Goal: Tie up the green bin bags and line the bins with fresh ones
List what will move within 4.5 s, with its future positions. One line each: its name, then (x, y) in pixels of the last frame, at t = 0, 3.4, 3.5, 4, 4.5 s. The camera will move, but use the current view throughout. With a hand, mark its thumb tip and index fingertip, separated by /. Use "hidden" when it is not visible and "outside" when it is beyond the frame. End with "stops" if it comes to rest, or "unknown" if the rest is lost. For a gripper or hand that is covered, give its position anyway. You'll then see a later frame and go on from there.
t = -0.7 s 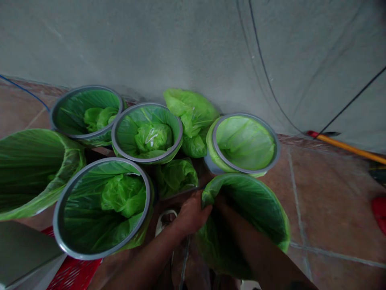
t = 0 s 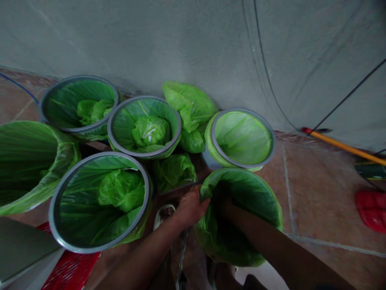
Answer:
bin lined with a green bag: (239, 216) (240, 234) (242, 232) (245, 222) (250, 222)
left hand: (208, 199)/(205, 190) (221, 189)/(221, 182) (216, 188)/(216, 184) (211, 193)/(202, 181) (197, 194)/(196, 183)

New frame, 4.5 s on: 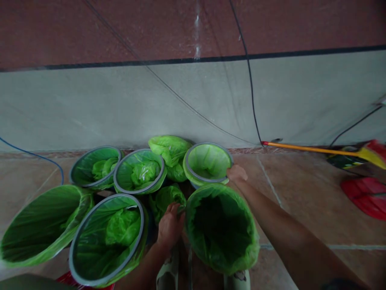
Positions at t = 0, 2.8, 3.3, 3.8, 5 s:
bin lined with a green bag: (221, 228) (221, 228) (221, 225) (221, 222) (217, 218)

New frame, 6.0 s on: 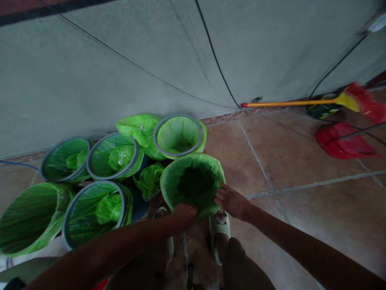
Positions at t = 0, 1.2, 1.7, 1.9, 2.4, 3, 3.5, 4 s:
bin lined with a green bag: (193, 185) (191, 191) (192, 195) (194, 190) (192, 190) (188, 187) (186, 189) (191, 189)
left hand: (198, 221)/(196, 217) (178, 237)/(187, 213) (181, 232)/(183, 229) (200, 231)/(195, 223) (168, 214)/(176, 205) (171, 216)/(172, 216) (162, 216)/(170, 205) (182, 236)/(193, 211)
right hand: (219, 203)/(217, 204) (201, 236)/(193, 219) (214, 220)/(208, 221) (220, 202)/(216, 203) (208, 225)/(197, 220) (209, 214)/(206, 214) (185, 230)/(179, 220) (219, 206)/(212, 206)

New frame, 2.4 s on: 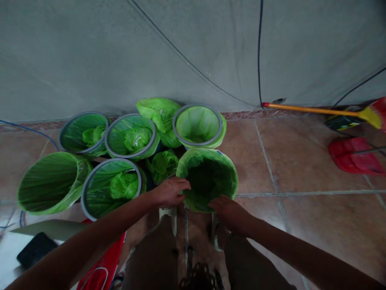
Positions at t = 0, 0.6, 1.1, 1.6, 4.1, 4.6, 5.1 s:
grey plastic bin rim ring: (197, 125) (197, 125) (197, 125) (197, 125) hidden (198, 138) (206, 184)
left hand: (185, 197)/(193, 190) (184, 200)/(184, 200) (178, 198)/(185, 189) (195, 218)/(207, 198) (179, 184)/(182, 188) (149, 144)/(156, 148) (178, 171)/(177, 167)
right hand: (220, 212)/(209, 207) (220, 203)/(217, 203) (197, 213)/(191, 204) (232, 197)/(223, 197) unknown

